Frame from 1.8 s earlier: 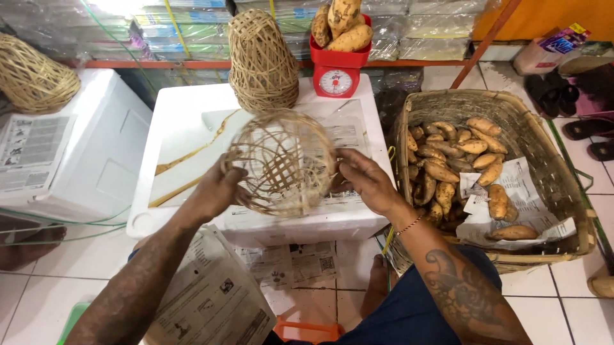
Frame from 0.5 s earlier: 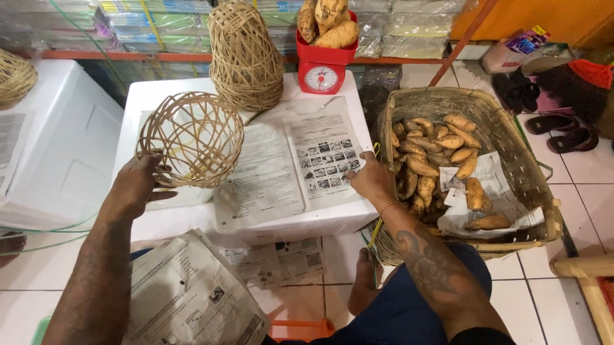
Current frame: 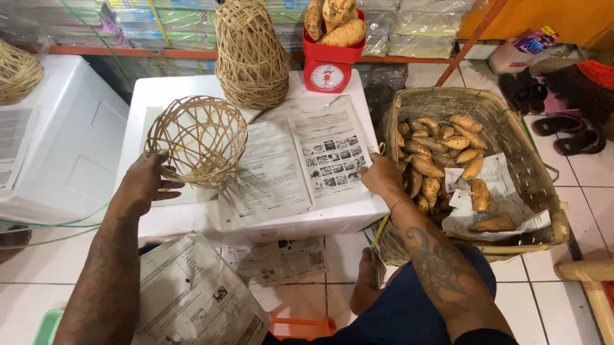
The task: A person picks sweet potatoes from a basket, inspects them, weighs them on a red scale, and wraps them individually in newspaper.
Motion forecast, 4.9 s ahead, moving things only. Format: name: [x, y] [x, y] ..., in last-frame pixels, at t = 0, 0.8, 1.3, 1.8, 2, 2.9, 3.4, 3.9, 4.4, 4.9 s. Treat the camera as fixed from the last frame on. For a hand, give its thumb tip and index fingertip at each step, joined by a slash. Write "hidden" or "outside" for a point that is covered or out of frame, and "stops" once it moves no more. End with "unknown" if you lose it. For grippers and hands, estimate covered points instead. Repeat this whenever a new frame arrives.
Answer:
small open woven bamboo basket: [197, 143] [213, 144] [235, 147] [238, 146] [232, 146] [265, 139] [269, 138] [270, 137] [276, 136] [289, 134]
left hand: [165, 150]/[168, 155] [186, 155]/[188, 159] [202, 148]/[198, 154] [199, 146]/[184, 149] [193, 151]/[192, 156] [225, 137]/[220, 146] [226, 132]/[221, 141] [220, 134]/[207, 140] [216, 219]/[193, 206] [190, 244]/[192, 241]
right hand: [356, 172]/[365, 160] [360, 179]/[375, 158] [358, 177]/[371, 156] [357, 176]/[371, 155] [357, 176]/[370, 154] [354, 172]/[367, 152] [354, 172]/[366, 151] [352, 169]/[365, 145] [318, 172]/[325, 132] [316, 164]/[309, 161]

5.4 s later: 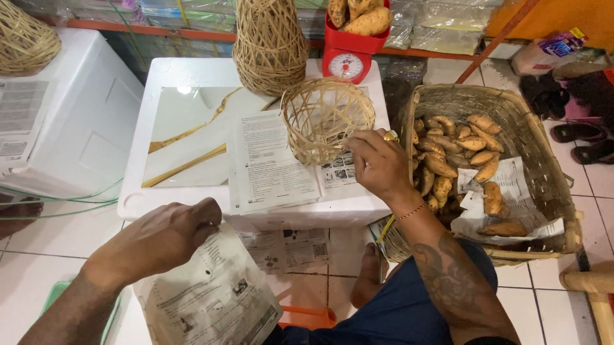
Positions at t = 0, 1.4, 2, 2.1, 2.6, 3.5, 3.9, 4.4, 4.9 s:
small open woven bamboo basket: [326, 121] [332, 84] [331, 82] hidden hidden hidden hidden hidden hidden
newspaper sheet with clock diagrams: [208, 289] [325, 160] [340, 157] [335, 155] [330, 145] [336, 132] [332, 133] [329, 140] [334, 137]
left hand: [216, 227]/[208, 229] [270, 83]/[266, 81] [277, 72]/[274, 67] [276, 73]/[274, 66] [301, 95]/[278, 86] [300, 101]/[294, 96] [301, 102]/[294, 93] [302, 103]/[291, 92] [308, 109]/[293, 98]
right hand: [355, 147]/[344, 144] [403, 150]/[392, 143] [410, 136]/[390, 137] [419, 130]/[390, 134] [379, 128]/[377, 147] [382, 123]/[388, 102] [373, 125]/[390, 100] [377, 124]/[389, 106] [370, 122]/[377, 110]

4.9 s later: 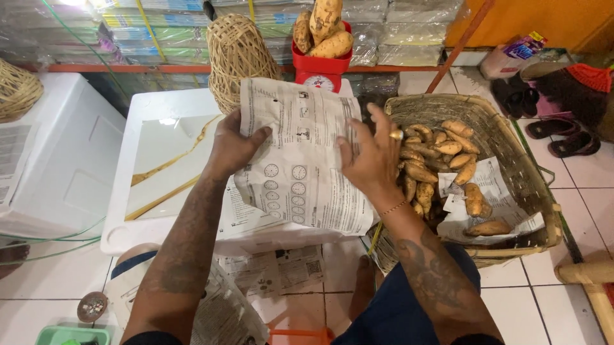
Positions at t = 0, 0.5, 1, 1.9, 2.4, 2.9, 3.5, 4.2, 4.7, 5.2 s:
small open woven bamboo basket: hidden hidden hidden hidden [295, 159] [301, 157] [304, 154] stops
newspaper sheet with clock diagrams: [302, 156] [299, 163] [303, 166] [299, 172] [290, 173] [289, 178] [290, 178] [291, 173] [294, 174] [297, 172]
left hand: [278, 132]/[264, 122] [263, 133]/[244, 116] [301, 163]/[296, 159] [300, 183]/[285, 180] [269, 155]/[258, 130] [273, 136]/[270, 130] [277, 126]/[279, 122] [282, 123]/[283, 122] [286, 121]/[287, 124] [291, 124]/[297, 120]
right hand: [338, 138]/[344, 127] [308, 172]/[303, 160] [304, 177]/[307, 170] [306, 194]/[314, 182] [296, 178]/[300, 174] [295, 180]/[305, 177] [287, 168]/[287, 156] [288, 178]/[288, 179] [303, 172]/[313, 165] [300, 147]/[310, 144]

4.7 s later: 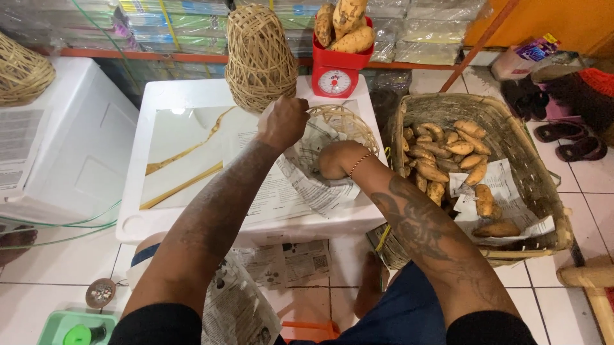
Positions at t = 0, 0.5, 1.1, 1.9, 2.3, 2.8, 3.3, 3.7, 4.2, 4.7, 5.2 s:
small open woven bamboo basket: [328, 149] [327, 149] [337, 152] [343, 148] [336, 149] [332, 148] [333, 148] [332, 151] [326, 151] stops
newspaper sheet with clock diagrams: [312, 168] [316, 166] [337, 135] [344, 133] [337, 134] [335, 134] [333, 136] [339, 139] [332, 137] stops
left hand: [306, 115]/[307, 117] [311, 117]/[317, 114] [318, 184]/[318, 176] [296, 161]/[311, 152] [300, 121]/[278, 125] [299, 119]/[290, 116] [287, 118]/[282, 123] [320, 140]/[317, 135] [324, 164]/[320, 165] [241, 238]/[214, 221] [223, 247]/[220, 237]
right hand: [321, 167]/[330, 160] [324, 141]/[333, 139] [363, 155]/[380, 131] [383, 136]/[390, 138] [369, 144]/[378, 145] [370, 139]/[378, 136] [366, 136]/[375, 136] [364, 138]/[374, 135] [370, 140]/[381, 133] [367, 140]/[376, 133] [368, 142]/[375, 131]

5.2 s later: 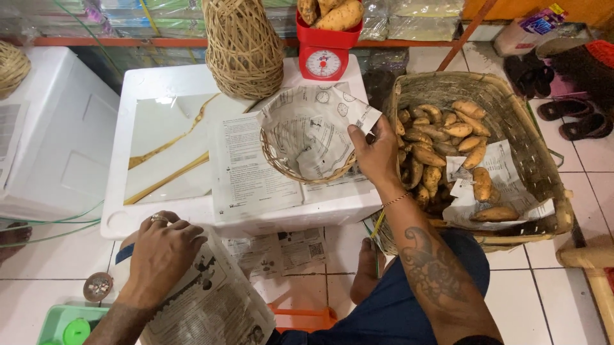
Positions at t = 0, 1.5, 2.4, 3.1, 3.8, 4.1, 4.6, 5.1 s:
newspaper sheet with cartoon illustration: [204, 292] [336, 140] [316, 121] [318, 129] [322, 128] [324, 128] [329, 126] [320, 125]
left hand: [205, 241]/[203, 231] [248, 67]/[253, 68] [241, 35]/[238, 31] [329, 178]/[316, 137] [333, 182]/[325, 145] [314, 183]/[308, 145] [309, 179]/[307, 148] [306, 170]/[320, 144]
right hand: [352, 127]/[360, 115] [372, 134]/[375, 129] [361, 123]/[361, 117] [351, 128]/[354, 122] [356, 138]/[363, 128] [314, 170]/[319, 151] [315, 168]/[325, 159] [369, 123]/[381, 119]

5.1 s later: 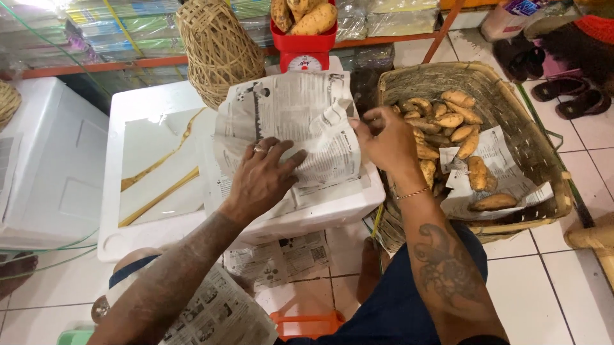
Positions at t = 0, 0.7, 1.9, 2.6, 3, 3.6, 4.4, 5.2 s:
newspaper sheet with cartoon illustration: [291, 134] [295, 124] [295, 140] [305, 151] [305, 164] [309, 170] stops
left hand: [294, 177]/[303, 151] [295, 181]/[305, 159] [298, 201]/[295, 165] [291, 154]/[289, 146] [290, 159]/[296, 151] [291, 161]/[284, 163] [303, 162]/[317, 150] [313, 162]/[315, 158]
right hand: [351, 125]/[364, 120] [350, 165]/[352, 164] [341, 156]/[344, 136] [344, 159]/[324, 143] [345, 159]/[324, 146] [344, 164]/[320, 149] [342, 165]/[317, 152] [343, 157]/[321, 144]

